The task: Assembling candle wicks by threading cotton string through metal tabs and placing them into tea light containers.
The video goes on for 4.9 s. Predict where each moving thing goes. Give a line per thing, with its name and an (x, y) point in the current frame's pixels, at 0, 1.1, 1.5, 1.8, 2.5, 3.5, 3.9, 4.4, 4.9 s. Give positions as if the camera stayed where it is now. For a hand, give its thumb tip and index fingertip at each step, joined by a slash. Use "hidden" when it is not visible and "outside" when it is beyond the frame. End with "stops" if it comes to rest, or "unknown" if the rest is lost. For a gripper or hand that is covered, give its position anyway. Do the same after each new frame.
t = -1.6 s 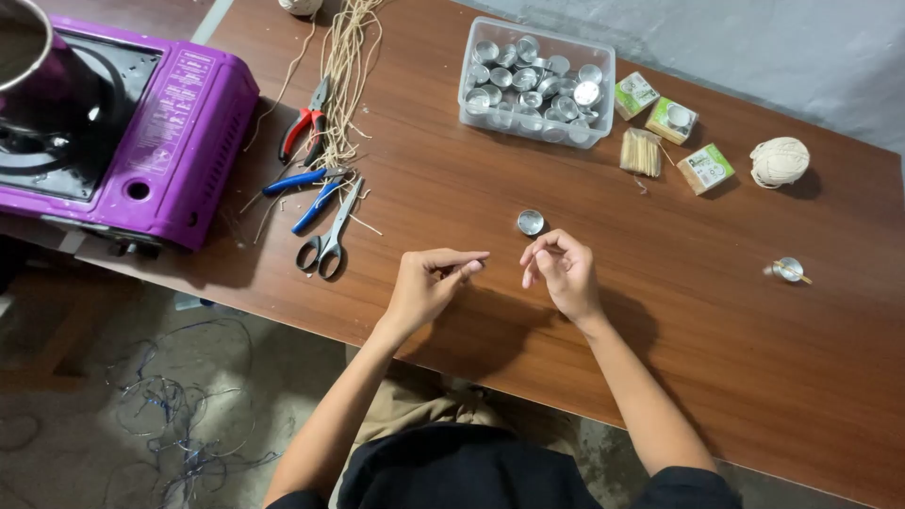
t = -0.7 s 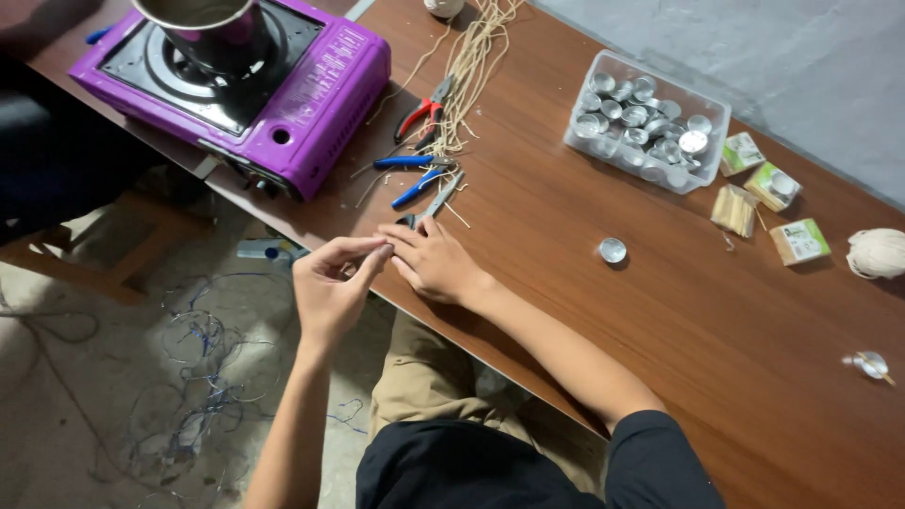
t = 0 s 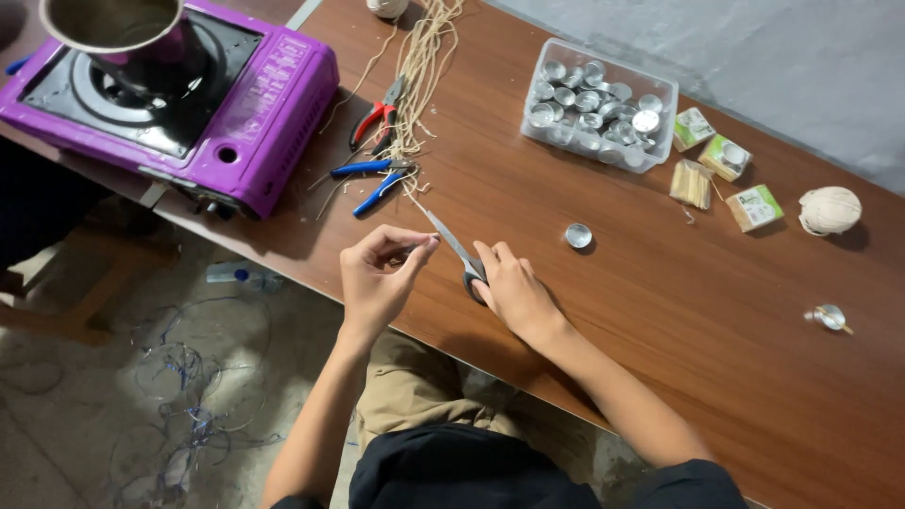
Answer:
black-handled scissors: (465, 262) (531, 277) (524, 277) (522, 277) (547, 262) (422, 248) stops
short thin piece of wick: (436, 239) (508, 240) (510, 246) (510, 247) (393, 206) hidden hidden hidden hidden
left hand: (436, 243)/(428, 236) (506, 244)/(508, 234) (507, 250)/(512, 246) (506, 250)/(512, 246) (387, 210)/(390, 202) (361, 225)/(349, 216) (368, 226)/(348, 218) (361, 218)/(341, 209) (357, 220)/(340, 212)
right hand: (477, 286)/(479, 247) (549, 312)/(517, 294) (521, 305)/(511, 304) (517, 301)/(509, 302) (535, 287)/(535, 254) (434, 232)/(441, 226) (447, 175)/(451, 184) (459, 186)/(466, 186) (465, 190)/(469, 192)

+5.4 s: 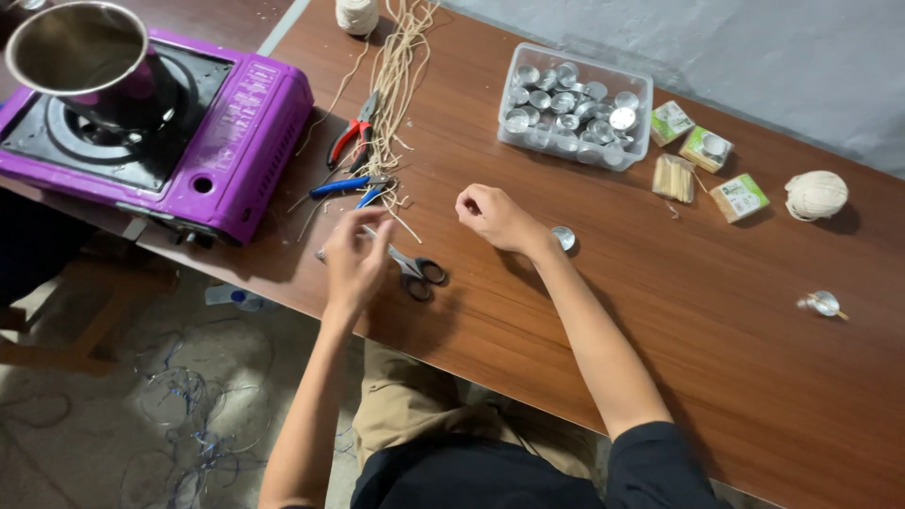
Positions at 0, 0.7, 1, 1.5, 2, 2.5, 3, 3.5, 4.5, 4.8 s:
clear pack of toothpicks: (673, 178) (673, 178) (673, 178) (673, 178) (673, 178) (673, 178) (673, 178) (662, 161) (664, 172) (663, 173)
wooden toothpick: hidden hidden hidden (692, 191) (693, 199) (687, 234) stops
left hand: (395, 222)/(385, 210) (566, 198)/(566, 187) (562, 197)/(562, 189) (569, 202)/(569, 196) (571, 203)/(571, 197) (571, 205)/(572, 198) (572, 206)/(572, 199) (573, 211)/(574, 204) stops
right hand: (457, 209)/(463, 210) (710, 224)/(717, 224) (685, 201)/(690, 202) (692, 196)/(696, 195) (693, 208)/(697, 207) (709, 216)/(708, 220) (693, 190)/(698, 191) (682, 173)/(691, 177) stops

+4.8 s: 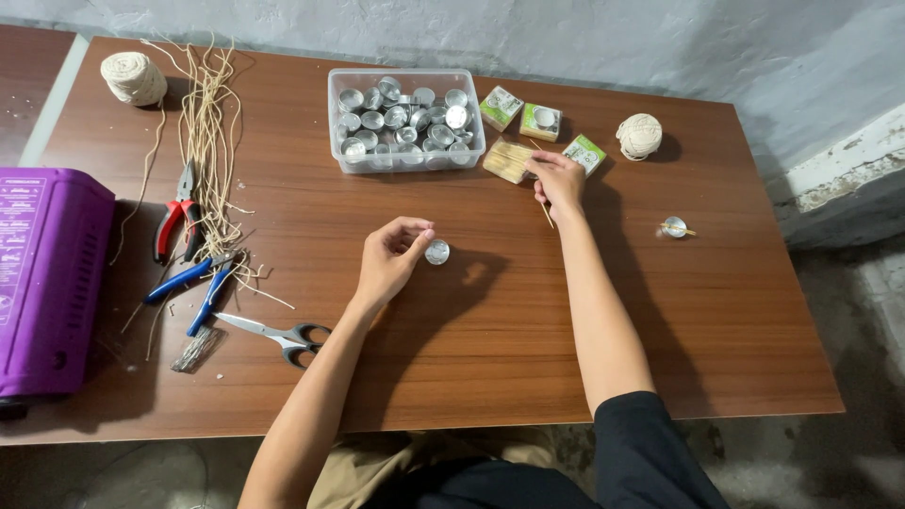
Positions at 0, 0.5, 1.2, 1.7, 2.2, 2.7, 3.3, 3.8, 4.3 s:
clear pack of toothpicks: (508, 161) (502, 166) (496, 180) (460, 212) (455, 224) stops
left hand: (432, 233)/(430, 225) (422, 231)/(421, 222) (419, 219)/(406, 204) (454, 205)/(447, 180) (456, 218)/(452, 202) (458, 209)/(453, 195) stops
right hand: (526, 163)/(535, 156) (521, 167)/(533, 159) (518, 175)/(518, 167) (488, 201)/(484, 195) (476, 214)/(477, 205) (489, 213)/(485, 209) (498, 214)/(495, 205) (495, 211)/(493, 205) (503, 209)/(506, 205)

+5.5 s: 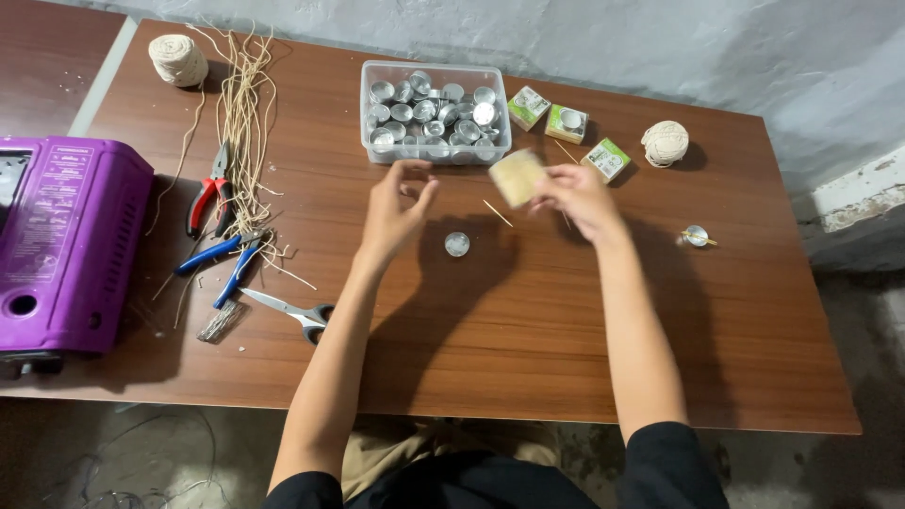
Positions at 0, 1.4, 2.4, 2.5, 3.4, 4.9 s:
clear pack of toothpicks: (518, 178) (546, 155) stops
wooden toothpick: (567, 219) (511, 210) (514, 222) (513, 223) hidden hidden
short thin piece of wick: hidden hidden (473, 201) (474, 206) (504, 221) hidden
left hand: (436, 185)/(428, 165) (397, 216)/(389, 216) (469, 213)/(468, 209) (471, 215)/(470, 211) (502, 230)/(503, 224) (500, 230)/(497, 227)
right hand: (534, 184)/(538, 172) (503, 215)/(513, 210) (523, 231)/(525, 233) (514, 234)/(519, 230) (508, 236)/(506, 228) (513, 232)/(505, 221)

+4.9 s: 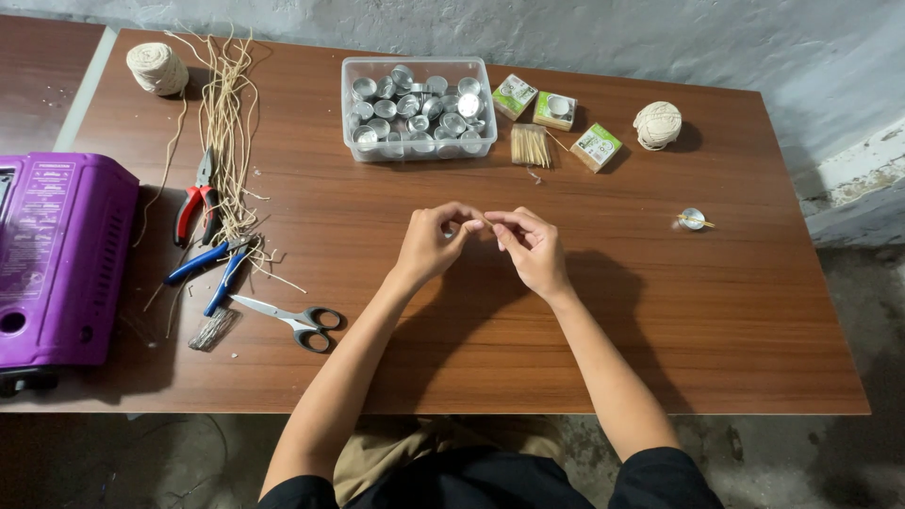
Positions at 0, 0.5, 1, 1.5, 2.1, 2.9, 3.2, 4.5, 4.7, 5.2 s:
left hand: (483, 224)/(480, 221) (486, 222)/(485, 220) (490, 219)/(489, 215) (486, 220)/(489, 212) (480, 234)/(484, 228) (470, 241)/(474, 232) (469, 246)/(475, 237) (472, 246)/(471, 237) (472, 246)/(470, 235) (468, 250)/(456, 241)
right hand: (496, 225)/(487, 215) (495, 228)/(485, 217) (496, 229)/(488, 215) (496, 224)/(489, 213) (492, 232)/(486, 219) (483, 240)/(476, 230) stops

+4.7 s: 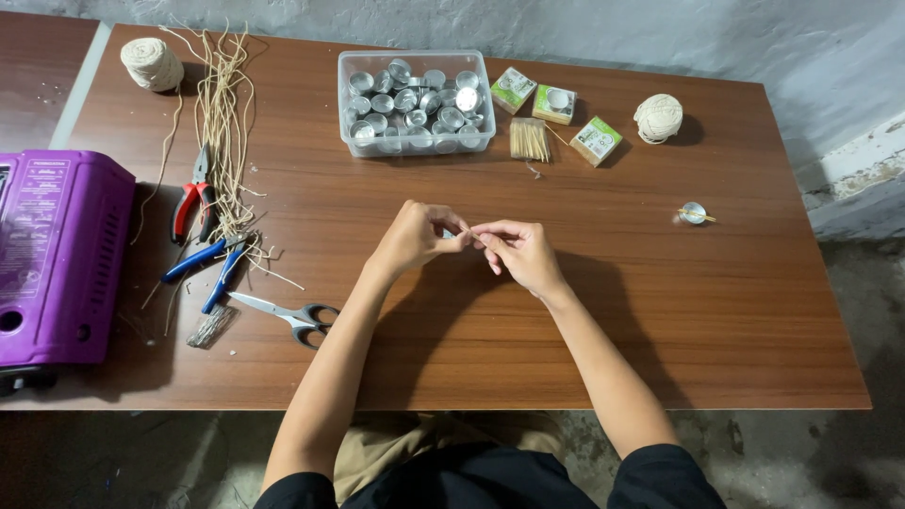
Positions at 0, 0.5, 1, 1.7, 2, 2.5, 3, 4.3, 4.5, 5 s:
wooden toothpick: (475, 236) (476, 238) (477, 242) (484, 248) (485, 248) (476, 229) (498, 241) hidden hidden hidden
wooden toothpick: (474, 235) (473, 235) (475, 239) (481, 245) (482, 245) (476, 228) (501, 209) hidden hidden hidden
left hand: (471, 242)/(469, 232) (466, 247)/(455, 238) (469, 253)/(450, 241) (481, 245)/(463, 243) (479, 247)/(464, 242) (466, 230)/(456, 227) (488, 241)/(479, 234) (485, 225)/(486, 222) stops
right hand: (481, 236)/(474, 228) (483, 240)/(475, 233) (483, 244)/(473, 238) (491, 250)/(481, 244) (491, 250)/(482, 245) (479, 237)/(479, 221) (491, 225)/(490, 222) stops

